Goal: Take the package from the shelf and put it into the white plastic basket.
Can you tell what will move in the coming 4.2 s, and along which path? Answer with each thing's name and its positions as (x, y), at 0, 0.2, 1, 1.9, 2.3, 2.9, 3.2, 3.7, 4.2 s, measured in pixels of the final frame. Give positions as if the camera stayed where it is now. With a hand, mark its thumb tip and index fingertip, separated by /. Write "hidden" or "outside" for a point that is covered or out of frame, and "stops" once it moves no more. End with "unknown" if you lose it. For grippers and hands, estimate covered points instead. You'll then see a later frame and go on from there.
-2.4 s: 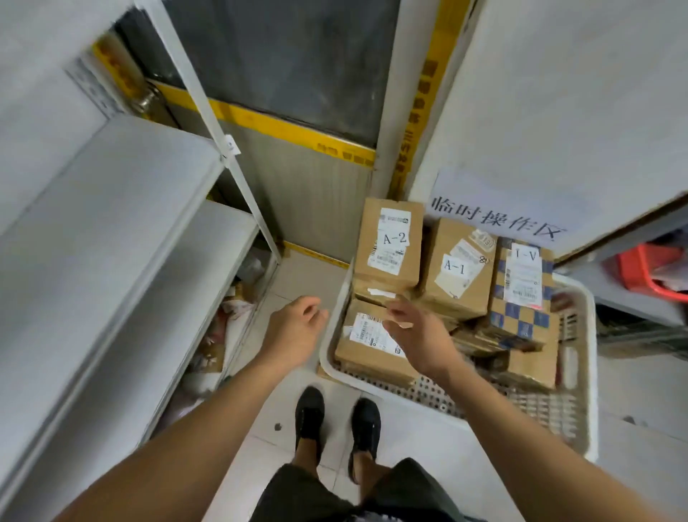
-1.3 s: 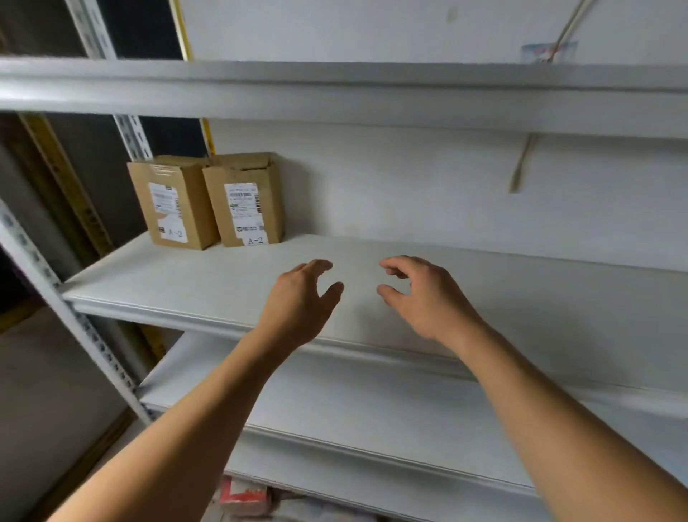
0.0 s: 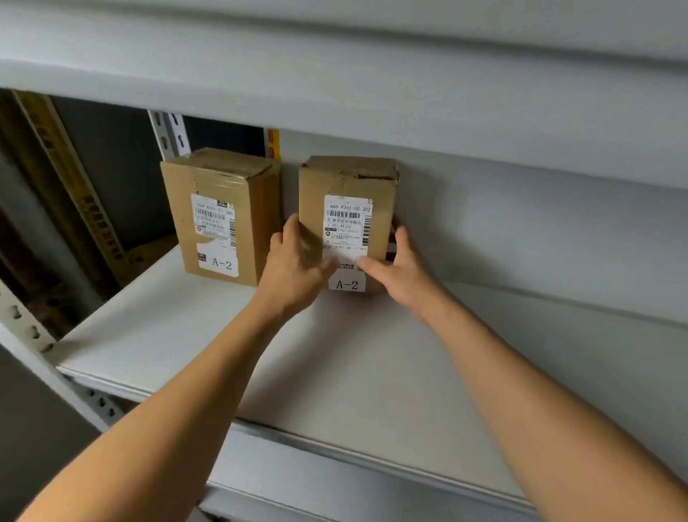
brown cardboard box with A-2 label: (347, 226) (409, 255) hidden hidden hidden hidden hidden hidden hidden
left hand: (337, 259)/(308, 225) (388, 274)/(357, 232) outside unknown
right hand: (358, 259)/(379, 219) (427, 273)/(437, 238) unknown

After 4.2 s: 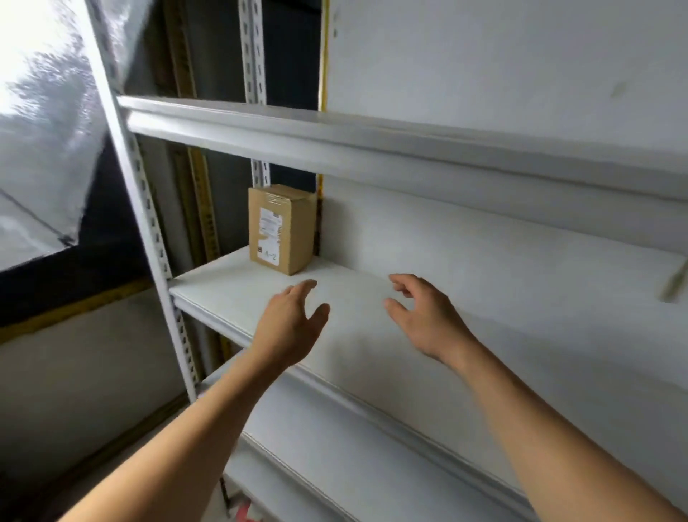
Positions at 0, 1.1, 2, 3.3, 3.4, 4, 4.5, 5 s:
brown cardboard box with torn A-2 label: (282, 228) (288, 233) (564, 416) hidden hidden hidden hidden hidden
left hand: (329, 302)/(315, 278) (262, 242)/(256, 219) (511, 421)/(520, 365) unknown
right hand: (387, 299)/(391, 277) (282, 245)/(313, 228) (626, 460)/(680, 445) unknown

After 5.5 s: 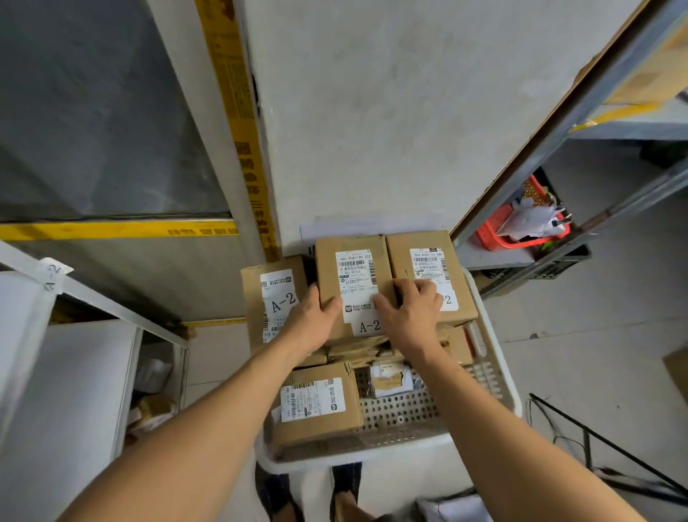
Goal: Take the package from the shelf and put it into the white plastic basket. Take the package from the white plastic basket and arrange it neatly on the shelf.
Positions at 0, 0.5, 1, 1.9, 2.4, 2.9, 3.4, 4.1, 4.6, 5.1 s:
brown cardboard box with A-2 label: (355, 288) (323, 273) (75, 315) hidden hidden outside outside outside stops
left hand: (338, 294)/(327, 287) (307, 292)/(285, 265) (59, 358)/outside unknown
right hand: (376, 294)/(391, 287) (353, 287)/(370, 260) (162, 312)/(146, 255) unknown

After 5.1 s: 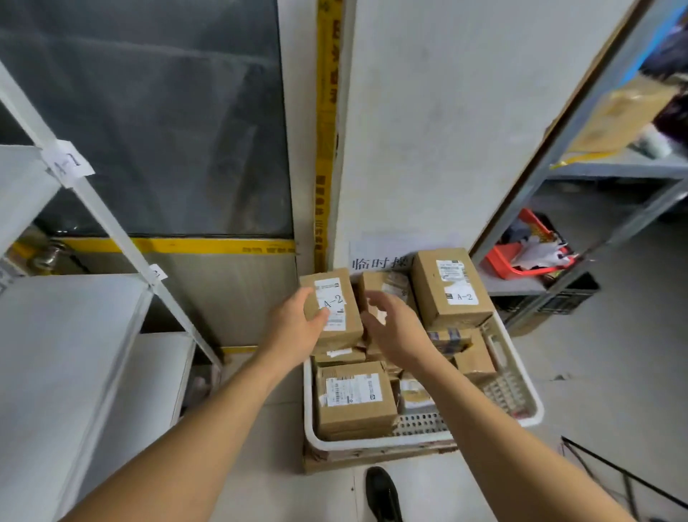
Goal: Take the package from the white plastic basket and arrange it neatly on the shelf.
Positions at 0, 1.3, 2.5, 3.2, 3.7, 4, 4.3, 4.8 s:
brown cardboard box with torn A-2 label: (451, 287) (398, 267) outside outside outside outside stops
left hand: (327, 308)/(317, 288) (394, 290)/(377, 272) outside outside outside outside outside (181, 346)/(164, 320)
right hand: (362, 311)/(364, 291) (425, 275)/(422, 259) outside outside outside outside outside (240, 334)/(237, 305)

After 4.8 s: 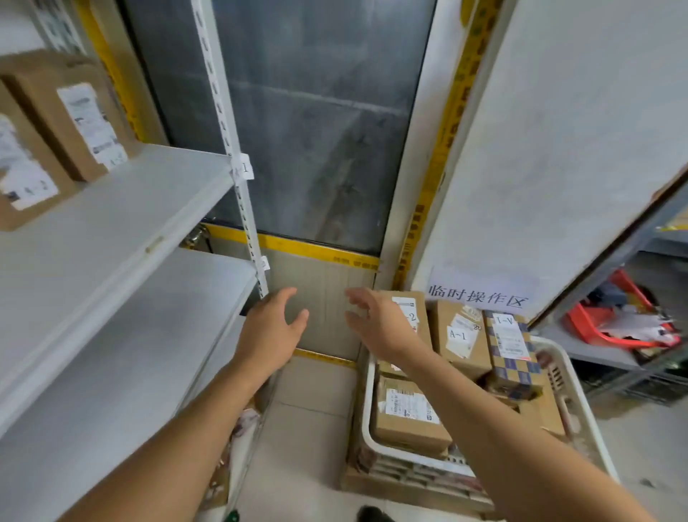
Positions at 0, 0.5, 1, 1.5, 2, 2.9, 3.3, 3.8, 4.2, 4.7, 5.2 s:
blue checkered box with A-1 label: (512, 351) (512, 351) (513, 347) (539, 348) (550, 367) (357, 275) (136, 261) outside outside outside outside
left hand: (306, 309)/(296, 288) (474, 344)/(459, 325) (523, 375)/(510, 364) (532, 359)/(519, 341) (557, 353)/(542, 337) (353, 281)/(330, 268) (71, 297)/(65, 267) outside outside outside outside
right hand: (348, 312)/(347, 290) (508, 351)/(506, 336) (529, 366)/(545, 370) (573, 357)/(581, 359) (586, 320)/(574, 297) (406, 264)/(394, 240) (188, 258)/(170, 220) outside outside outside outside

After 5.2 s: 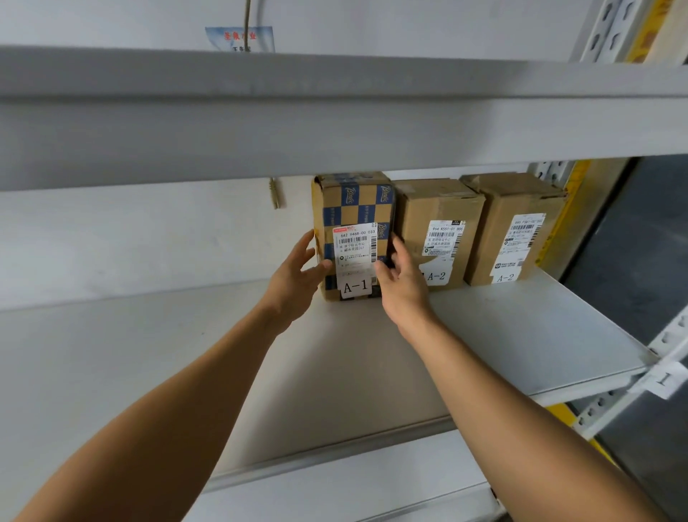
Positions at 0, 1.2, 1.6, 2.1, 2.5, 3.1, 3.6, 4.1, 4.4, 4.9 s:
flat brown cardboard box with A-1 label: outside outside outside outside hidden outside (336, 429) (237, 295) (252, 268) (276, 248)
left hand: (328, 261)/(312, 229) outside unknown
right hand: (377, 261)/(393, 235) outside unknown

